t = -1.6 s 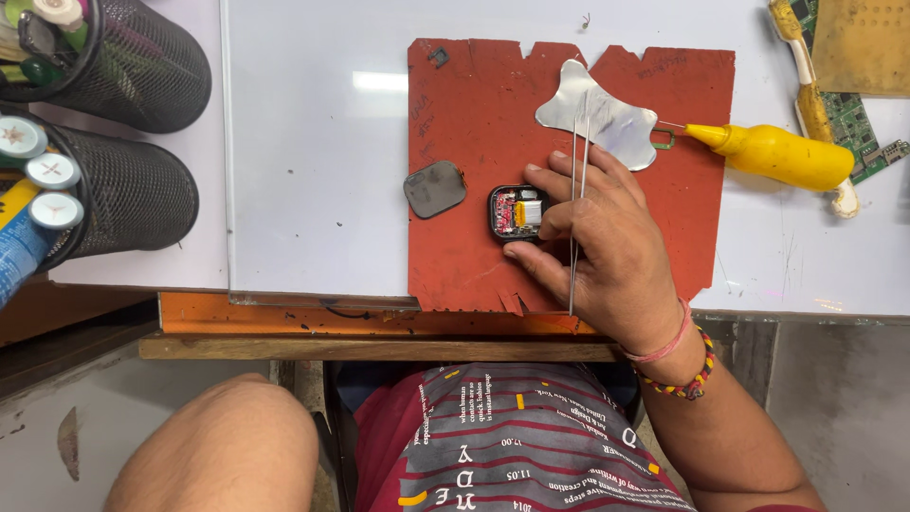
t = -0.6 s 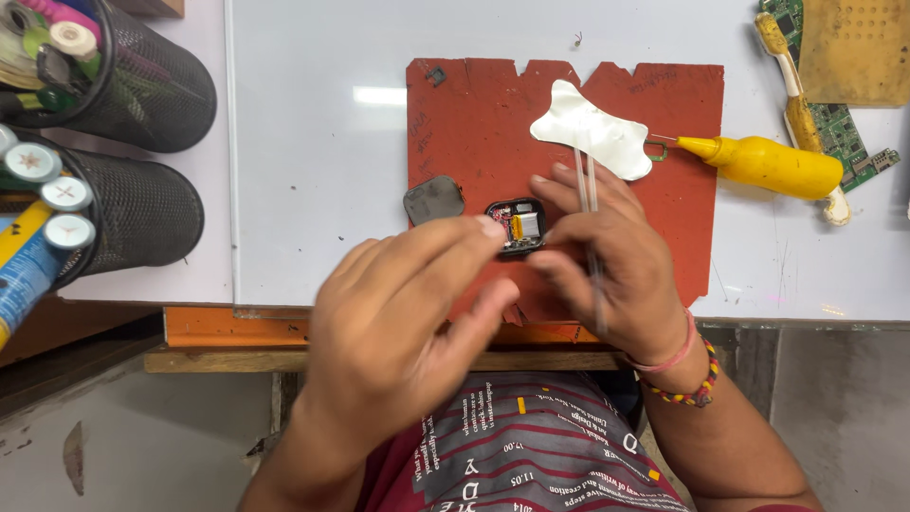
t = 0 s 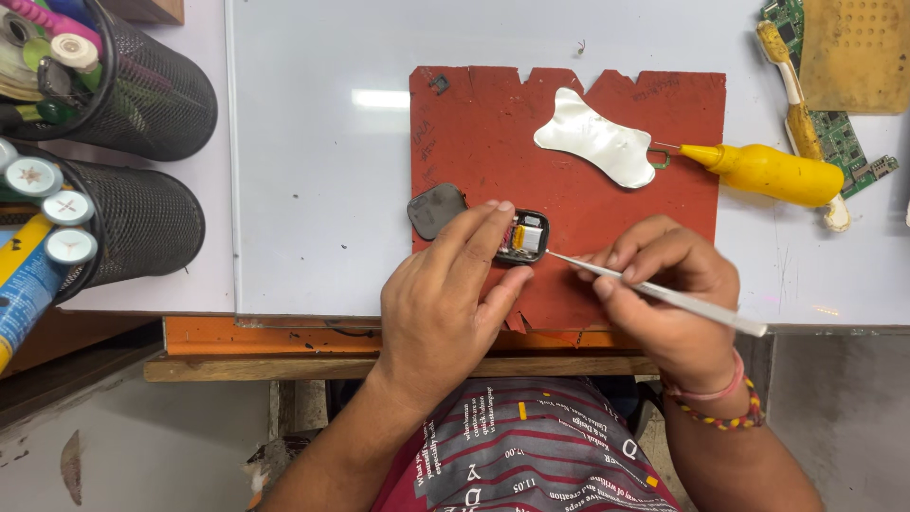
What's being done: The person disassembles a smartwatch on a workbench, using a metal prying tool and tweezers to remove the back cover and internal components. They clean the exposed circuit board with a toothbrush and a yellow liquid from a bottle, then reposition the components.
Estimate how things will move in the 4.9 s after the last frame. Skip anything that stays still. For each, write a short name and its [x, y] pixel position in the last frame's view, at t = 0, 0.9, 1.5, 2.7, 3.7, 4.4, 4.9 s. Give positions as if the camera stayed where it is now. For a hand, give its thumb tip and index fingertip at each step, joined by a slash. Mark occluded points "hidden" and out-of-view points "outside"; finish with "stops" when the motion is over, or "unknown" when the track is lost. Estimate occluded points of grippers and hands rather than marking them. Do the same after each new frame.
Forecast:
open black smartwatch body with battery: [520, 238] [532, 254] [531, 251] [524, 247] stops
metal tweezers: [657, 292] [624, 337] [643, 310] [616, 289] [605, 300] [597, 300] [688, 293]
left hand: [527, 277]/[503, 205] [551, 294]/[509, 219] [547, 292]/[515, 228] [537, 277]/[520, 221] [502, 267]/[513, 236] [505, 280]/[517, 258] [536, 285]/[515, 217]
right hand: [604, 281]/[632, 279] [566, 299]/[588, 302] [585, 280]/[598, 276] [556, 252]/[583, 252] [544, 277]/[570, 266] [537, 279]/[559, 260] [702, 260]/[646, 262]

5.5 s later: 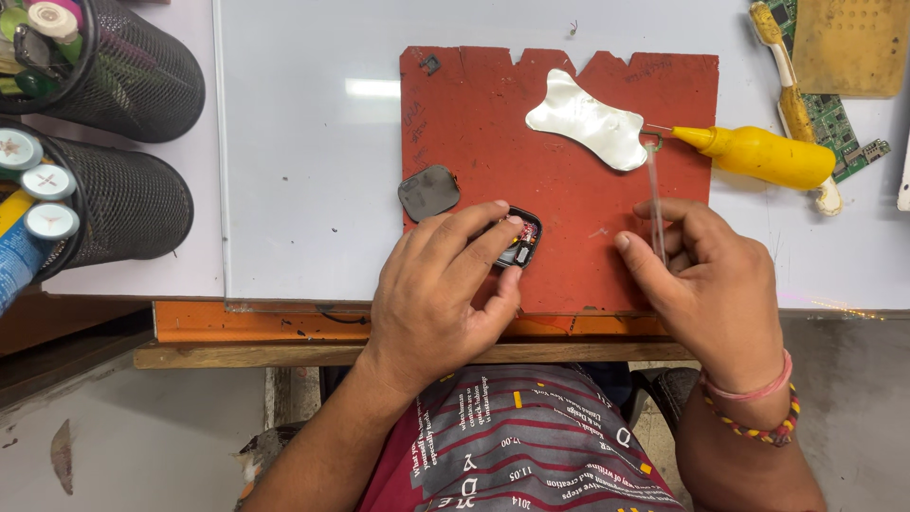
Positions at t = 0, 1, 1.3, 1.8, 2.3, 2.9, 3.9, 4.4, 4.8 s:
open black smartwatch body with battery: [515, 239] [518, 234] [516, 233] [513, 231] [519, 229] [513, 230] [599, 192] [602, 203] [602, 203]
dark smartwatch screen with flex cable: [428, 192] [428, 192] [428, 192] [428, 192] [428, 192] [428, 192] [483, 238] [485, 248] [487, 248]
metal tweezers: [657, 225] [645, 201] [648, 201] [646, 199] [646, 201] [646, 201] [646, 201] [646, 201] [664, 206]
yellow needle-tip bottle: [764, 155] [764, 155] [764, 155] [764, 155] [731, 149] [792, 143] stops
left hand: [505, 271]/[513, 225] [507, 252]/[504, 235] [506, 251]/[504, 233] [513, 254]/[504, 231] [511, 247]/[503, 227] [463, 227]/[446, 196] [501, 268]/[503, 233] [507, 287]/[522, 244] [505, 280]/[519, 241]
right hand: [625, 244]/[645, 221] [634, 212]/[656, 192] [642, 203]/[662, 189] [632, 194]/[647, 183] [708, 169]/[730, 147] [664, 210]/[683, 190] [564, 220]/[604, 161] [664, 208]/[690, 188] [652, 231]/[685, 195]

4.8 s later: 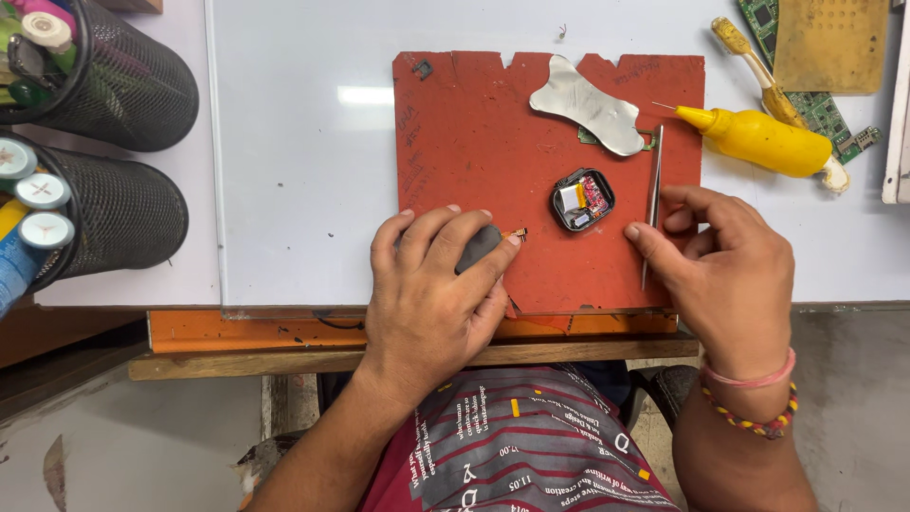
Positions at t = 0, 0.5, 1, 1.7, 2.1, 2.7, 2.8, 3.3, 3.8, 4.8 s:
dark smartwatch screen with flex cable: [478, 249] [470, 258] [480, 254] [474, 271] [465, 271] [472, 272] [473, 274] stops
metal tweezers: [653, 206] [719, 209] [691, 251] [587, 271] [679, 277] [621, 332] [610, 340] [599, 340] stops
left hand: [498, 282]/[512, 243] [500, 274]/[513, 235] [493, 266]/[509, 248] [502, 297]/[497, 281] [496, 292]/[499, 269] [503, 295]/[503, 272] [503, 297]/[504, 273] [509, 303]/[510, 277] stops
right hand: [642, 231]/[673, 195] [701, 229]/[701, 213] [678, 267]/[664, 268] [562, 284]/[570, 267] [694, 245]/[647, 286] [567, 307]/[598, 315] [554, 311]/[582, 324] [542, 307]/[573, 319] stops

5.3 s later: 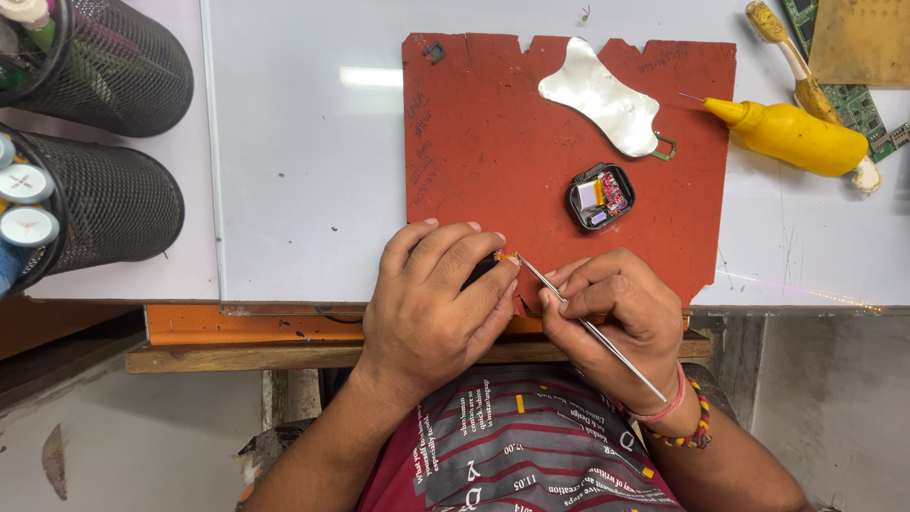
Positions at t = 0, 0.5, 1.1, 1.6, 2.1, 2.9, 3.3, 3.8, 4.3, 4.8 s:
dark smartwatch screen with flex cable: [481, 267] [477, 264] [464, 258] stops
metal tweezers: [594, 330] [595, 328] [683, 236] [699, 209] stops
yellow needle-tip bottle: [795, 137] [795, 137] [795, 137] [784, 136] [808, 132] [727, 282] [741, 269] [853, 208] [877, 221] [877, 221]
yellow and white toothbrush: [810, 94] [810, 94] [810, 94] [810, 94] [810, 94] [810, 94] [810, 94] [810, 94] [806, 106] outside
left hand: [513, 286]/[511, 262] [509, 285]/[509, 261] [496, 278]/[496, 259] stops
right hand: [541, 300]/[569, 310] [544, 295]/[573, 307] [658, 222]/[678, 196] [757, 179]/[789, 158] [758, 165]/[807, 124] [714, 303]/[705, 263] [724, 284]/[731, 246] [759, 222]/[842, 179] [819, 182]/[853, 150] [883, 259]/[909, 232]

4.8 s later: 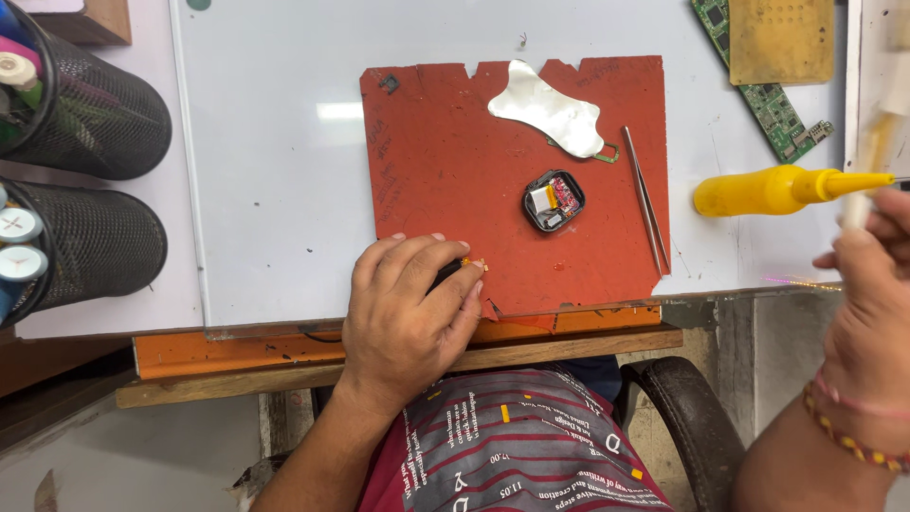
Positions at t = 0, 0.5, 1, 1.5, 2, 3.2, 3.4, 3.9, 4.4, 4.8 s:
dark smartwatch screen with flex cable: [445, 272] [450, 272] [453, 271] [460, 270] [463, 275] [465, 283] stops
yellow and white toothbrush: [876, 154] [629, 329] [608, 319] [533, 322] [545, 334] [590, 327] [566, 356] [554, 336] [589, 329] [735, 195]
left hand: [476, 288]/[476, 269] [479, 290]/[478, 270] [483, 288]/[482, 267] [493, 288]/[485, 270] [497, 294]/[489, 276] [501, 300]/[494, 286] [504, 302]/[498, 285] [505, 305]/[501, 285] stops
right hand: [847, 238]/[868, 211] [661, 372]/[657, 327] [635, 372]/[631, 319] [568, 385]/[548, 323] [575, 395]/[554, 330] [597, 387]/[596, 321] [592, 406]/[582, 340] [587, 400]/[565, 336] [610, 382]/[606, 316] [718, 257]/[753, 209]

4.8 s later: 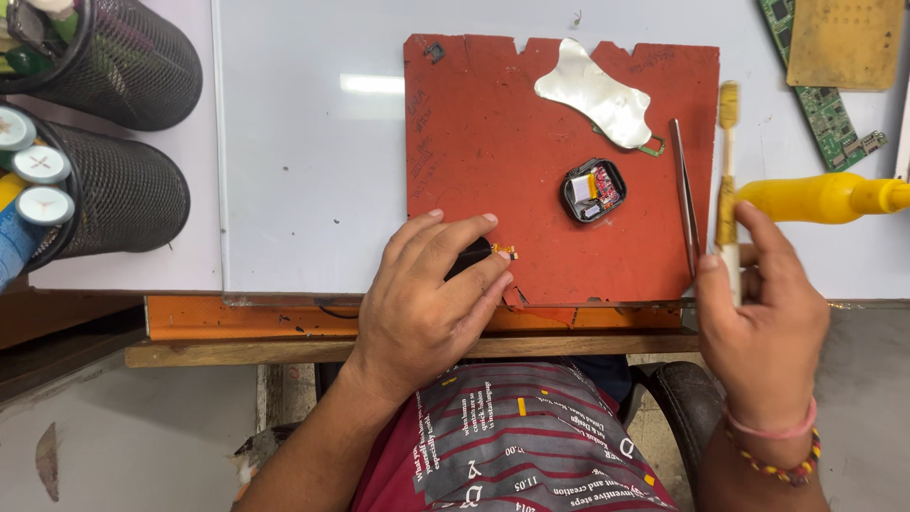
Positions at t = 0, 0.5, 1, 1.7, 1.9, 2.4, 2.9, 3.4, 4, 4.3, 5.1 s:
open black smartwatch body with battery: [593, 189] [593, 189] [593, 189] [562, 231] [561, 229] [560, 230] [560, 232] [560, 234] [556, 227] [553, 228] [553, 236]
dark smartwatch screen with flex cable: [471, 257] [468, 252] [466, 254] [466, 251] [466, 250] [464, 251] [464, 251] [463, 254] [451, 243] stops
yellow and white toothbrush: [727, 195] [715, 172] [681, 162] stops
left hand: [506, 282]/[503, 262] [506, 280]/[504, 256] [506, 278]/[505, 251] [502, 273]/[500, 249] [502, 272]/[501, 248] [504, 272]/[500, 251] [504, 272]/[500, 251] [505, 276]/[504, 253] [563, 280]/[560, 248] [548, 272]/[547, 248] [545, 282]/[557, 245]
right hand: [708, 256]/[745, 214] [701, 237]/[737, 194] [651, 237]/[689, 202] [548, 274]/[573, 215] [543, 262]/[566, 212] [547, 257]/[560, 216] [553, 254]/[558, 221] [570, 242]/[579, 229] [585, 224]/[593, 218] [567, 251]/[570, 225] [595, 257]/[595, 244]

